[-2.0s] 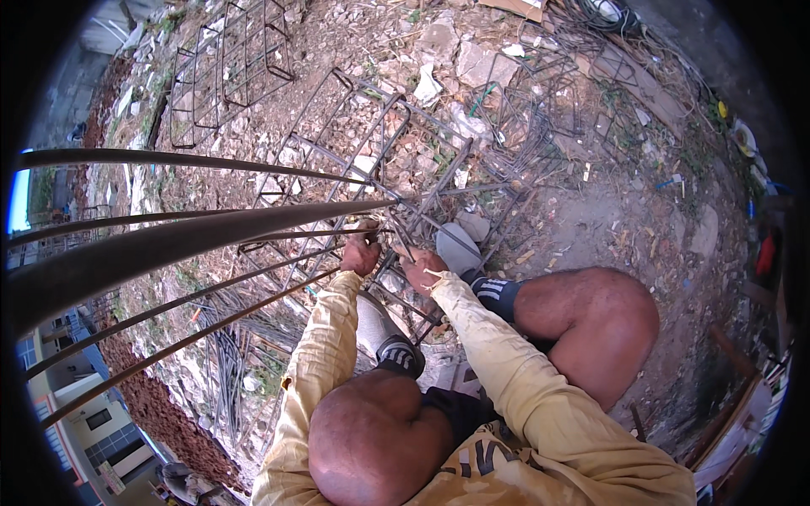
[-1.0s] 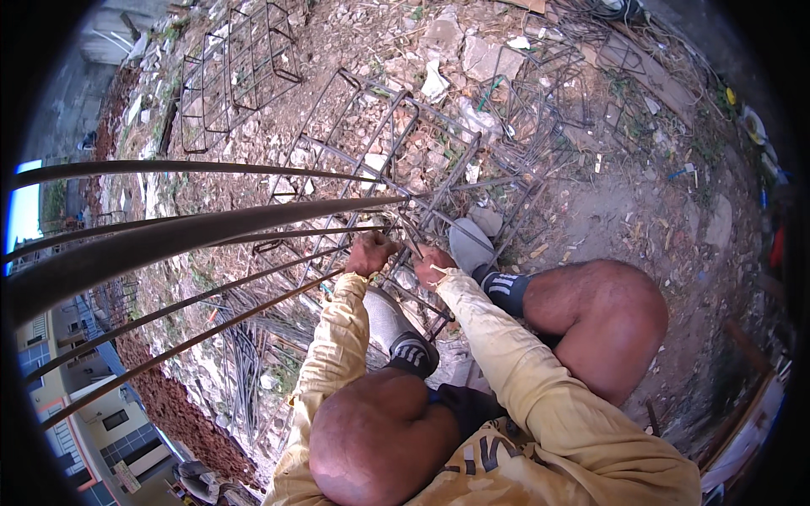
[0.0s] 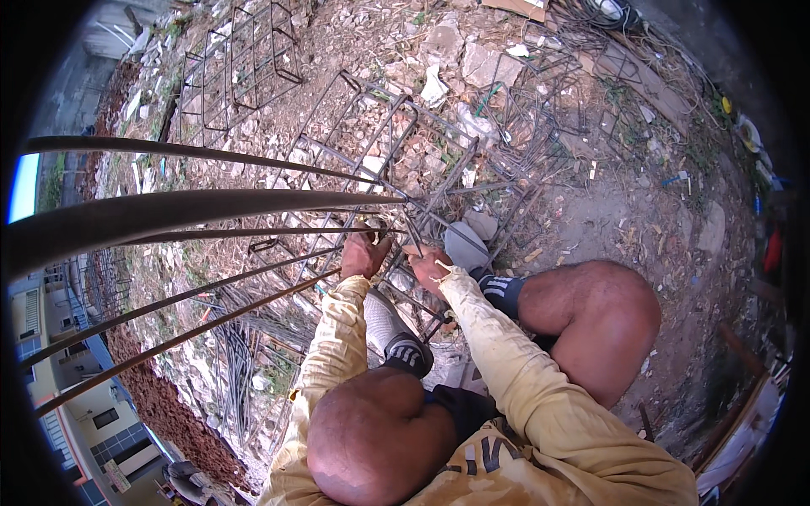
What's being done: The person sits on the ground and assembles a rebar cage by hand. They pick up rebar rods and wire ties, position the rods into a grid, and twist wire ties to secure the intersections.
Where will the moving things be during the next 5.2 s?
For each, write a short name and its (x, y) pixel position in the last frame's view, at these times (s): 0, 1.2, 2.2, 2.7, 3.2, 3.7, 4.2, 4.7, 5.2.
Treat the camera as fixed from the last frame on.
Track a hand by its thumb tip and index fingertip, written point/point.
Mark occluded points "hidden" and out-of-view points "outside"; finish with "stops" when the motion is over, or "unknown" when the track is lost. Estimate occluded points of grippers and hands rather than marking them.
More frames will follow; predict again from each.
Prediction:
metal tying pincers: (413, 235) (416, 233) (419, 231) (412, 240) (417, 246) (423, 243) (420, 238) (439, 208) (436, 228)
left hand: (391, 237)/(376, 234) (379, 226)/(375, 219) (384, 230)/(384, 234) (384, 229)/(392, 232) (401, 239)/(395, 244) (403, 237)/(403, 236) (411, 245)/(405, 236) (416, 244)/(412, 231) (207, 255)/(200, 209)
right hand: (411, 260)/(406, 253) (419, 265)/(415, 259) (414, 255)/(409, 250) (414, 267)/(408, 259) (414, 272)/(413, 267) (430, 275)/(431, 253) (434, 260)/(435, 247) (445, 230)/(441, 218) (438, 244)/(446, 233)

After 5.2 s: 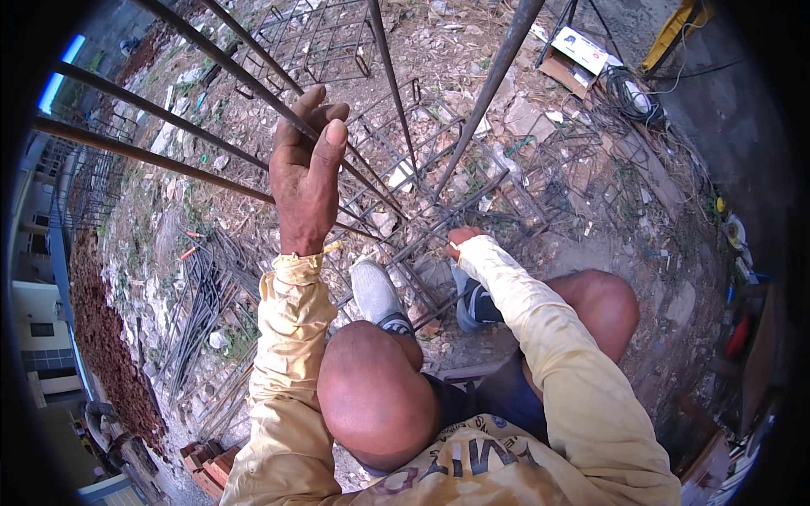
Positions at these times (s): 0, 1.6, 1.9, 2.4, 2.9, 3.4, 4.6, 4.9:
metal tying pincers: (448, 234) (442, 253) (444, 247) (436, 253) stops
left hand: (338, 126)/(322, 103) (277, 45)/(337, 109) (275, 39)/(339, 109) (260, 47)/(327, 111) (241, 101)/(319, 128) (267, 102)/(328, 137) (299, 64)/(347, 127) (298, 63)/(344, 128)
right hand: (447, 248)/(455, 241) (443, 259)/(454, 251) (442, 258)/(456, 258) (435, 266)/(449, 260) (436, 256)/(435, 273) (432, 255)/(436, 270) (435, 255)/(435, 266) (432, 251)/(437, 254)

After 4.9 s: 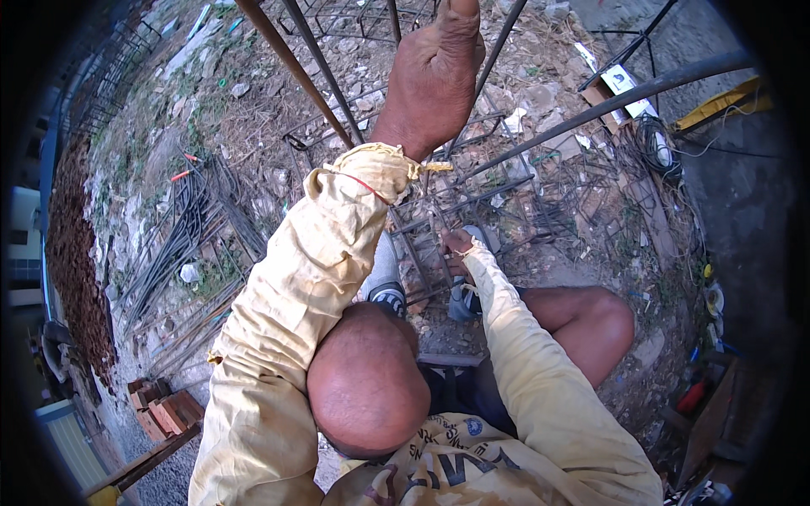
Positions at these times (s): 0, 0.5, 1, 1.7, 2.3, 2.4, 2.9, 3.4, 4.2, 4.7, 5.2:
metal tying pincers: (443, 235) (445, 235) (429, 239) (428, 234) (429, 244) (429, 243) (426, 235) (427, 239) (427, 243) (438, 239) (434, 239)
left hand: outside/(454, 78) (465, 2)/(461, 80) outside/(466, 78) outside/(468, 68) outside/(459, 70) outside/(464, 69) outside/(451, 62) outside/(455, 65) stops
right hand: (442, 232)/(443, 236) (451, 222)/(449, 239) (409, 240)/(413, 248) (430, 235)/(427, 239) (432, 234)/(419, 246) (434, 237)/(419, 249) (415, 233)/(420, 244) (415, 238)/(421, 248) (419, 237)/(418, 247) (429, 245)/(452, 237) (437, 231)/(424, 247)

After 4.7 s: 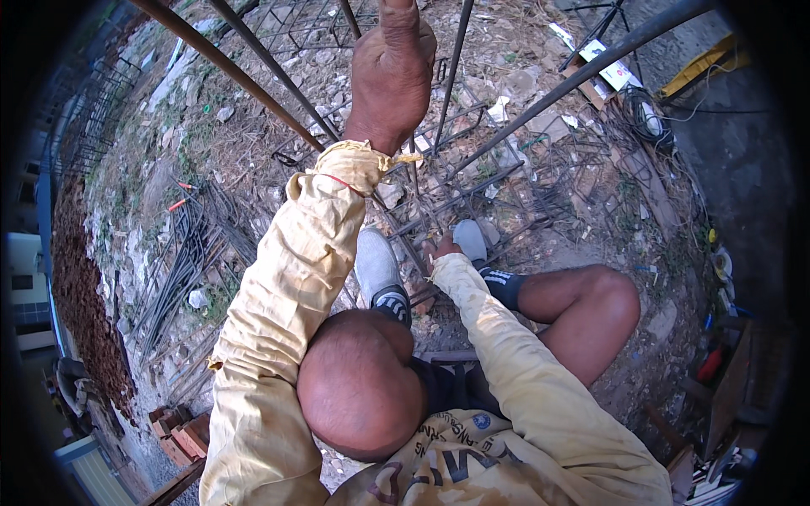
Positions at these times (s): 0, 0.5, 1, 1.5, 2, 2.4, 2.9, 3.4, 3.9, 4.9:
metal tying pincers: (433, 238) (428, 238) (423, 246) (419, 252) (416, 267) (418, 285) (420, 290) (403, 272) (418, 274) (498, 274)
left hand: outside/(412, 69) outside/(407, 69) outside/(407, 73) outside/(399, 71) (431, 91)/(394, 84) (406, 241)/(401, 249) (414, 258)/(412, 265) (362, 238)/(368, 240) (392, 236)/(397, 235) (390, 240)/(397, 243)
right hand: (424, 245)/(446, 234) (429, 231)/(419, 247) (428, 231)/(417, 249) (430, 229)/(418, 235) (415, 273)/(413, 276) (419, 304)/(418, 292) (470, 254)/(470, 256) (595, 239)/(580, 236) (607, 208)/(636, 195) (491, 276)/(503, 273)

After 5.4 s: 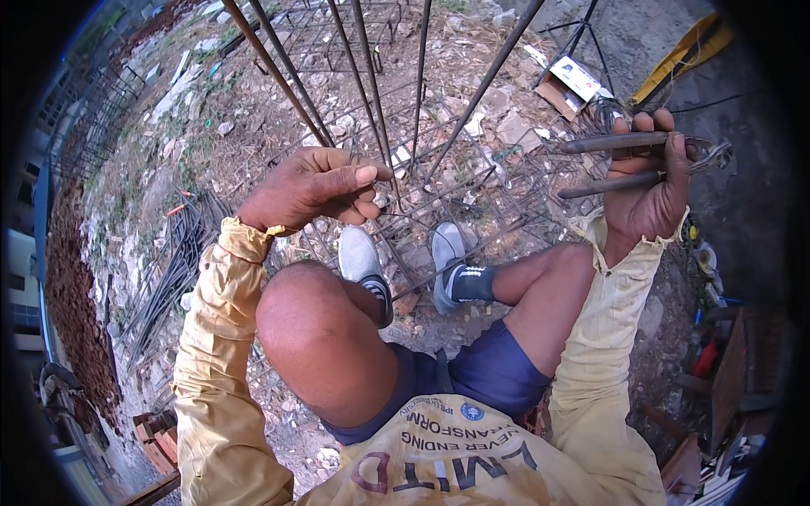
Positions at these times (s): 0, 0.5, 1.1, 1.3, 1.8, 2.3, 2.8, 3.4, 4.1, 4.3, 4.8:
metal tying pincers: (645, 161) (579, 215) (652, 214) (651, 224) (667, 296) (610, 301) (560, 252) (542, 224) (539, 177) (532, 161) (531, 142)
rebar cage with upright rods: (399, 194) (399, 194) (399, 194) (399, 194) (399, 194) (408, 211) (407, 208) (412, 196) (385, 159) (372, 152) (363, 146)
left hand: (374, 172)/(383, 182) (652, 144)/(630, 148) (663, 109)/(663, 117) (640, 152)/(626, 148) (450, 209)/(445, 219) (458, 270)/(447, 259) (450, 271)/(437, 268) (449, 255)/(430, 258) (409, 168)/(384, 173) (386, 135)/(369, 143) (400, 138)/(405, 111)
right hand: (681, 149)/(680, 140) (586, 173)/(577, 157) (662, 169)/(644, 150) (654, 180)/(636, 173) (681, 248)/(670, 253) (620, 253)/(613, 261) (548, 240)/(551, 245) (532, 217)/(534, 221) (521, 150)/(523, 157) (514, 128)/(519, 138) (513, 107)/(517, 122)

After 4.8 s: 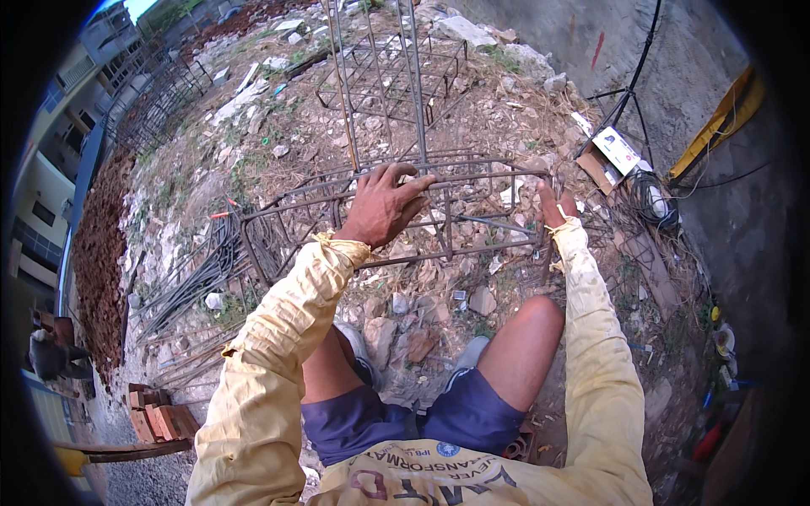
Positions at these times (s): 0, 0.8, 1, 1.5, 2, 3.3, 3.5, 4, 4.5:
metal tying pincers: (553, 218) (556, 222) (556, 222) (569, 230) (448, 252) (439, 254) (443, 253) (416, 251) (497, 251)
left hand: (425, 203)/(433, 178) (430, 243)/(419, 240) (423, 217)/(414, 214) (409, 218)/(388, 196) (400, 222)/(395, 223) (421, 228)/(416, 229) (422, 228)/(418, 228) (424, 234)/(422, 232) (413, 240)/(410, 236)
right hand: (539, 181)/(543, 195) (542, 188)/(546, 203) (544, 191)/(547, 206) (554, 211)/(572, 220) (446, 268)/(476, 256) (450, 267)/(472, 257) (450, 269)/(472, 257) (449, 268)/(472, 259) (482, 253)/(501, 254)

